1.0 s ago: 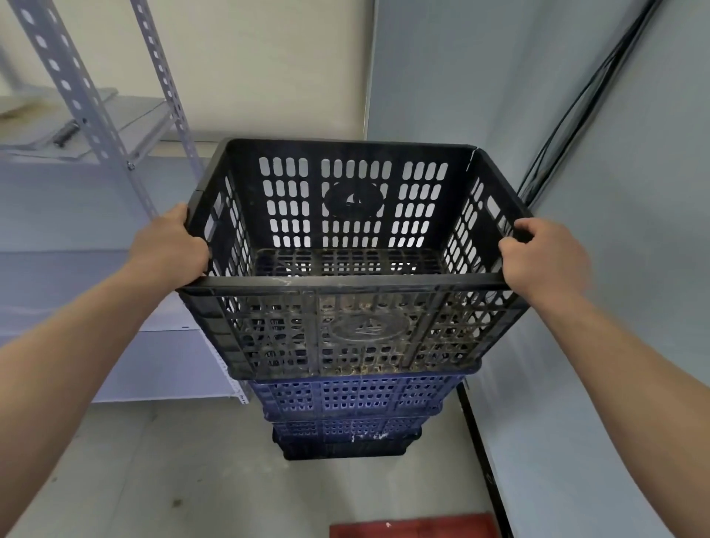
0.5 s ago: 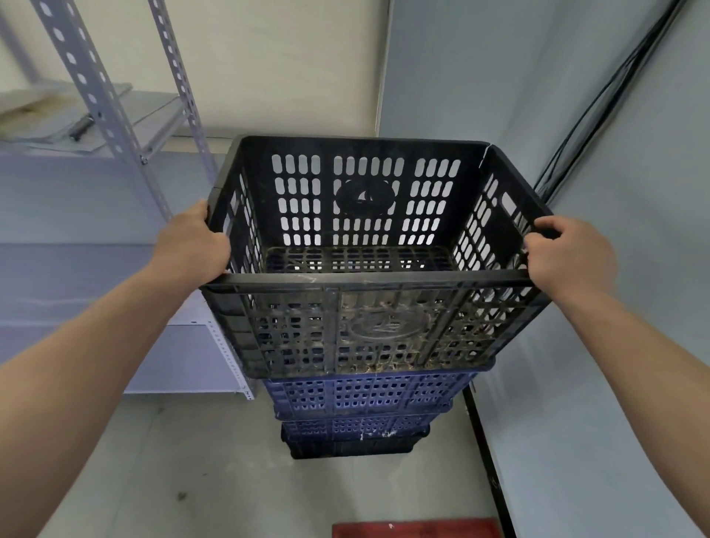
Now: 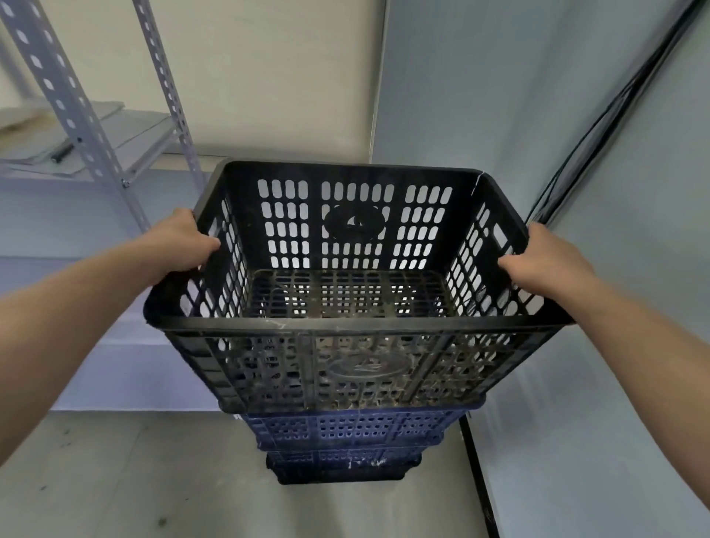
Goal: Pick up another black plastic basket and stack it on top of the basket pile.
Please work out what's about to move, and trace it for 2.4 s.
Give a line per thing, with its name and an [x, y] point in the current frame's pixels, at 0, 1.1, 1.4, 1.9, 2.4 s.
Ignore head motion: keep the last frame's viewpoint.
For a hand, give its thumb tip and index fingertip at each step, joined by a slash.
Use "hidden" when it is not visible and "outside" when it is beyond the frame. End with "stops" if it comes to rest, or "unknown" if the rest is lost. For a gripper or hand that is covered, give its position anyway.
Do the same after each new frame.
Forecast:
left hand: [217, 241]/[201, 233] [221, 216]/[198, 213] [215, 216]/[199, 214] [226, 212]/[202, 198] [253, 198]/[228, 147]
right hand: [503, 264]/[517, 245] [486, 237]/[504, 210] [488, 242]/[507, 204] [482, 236]/[503, 205] [428, 218]/[447, 172]

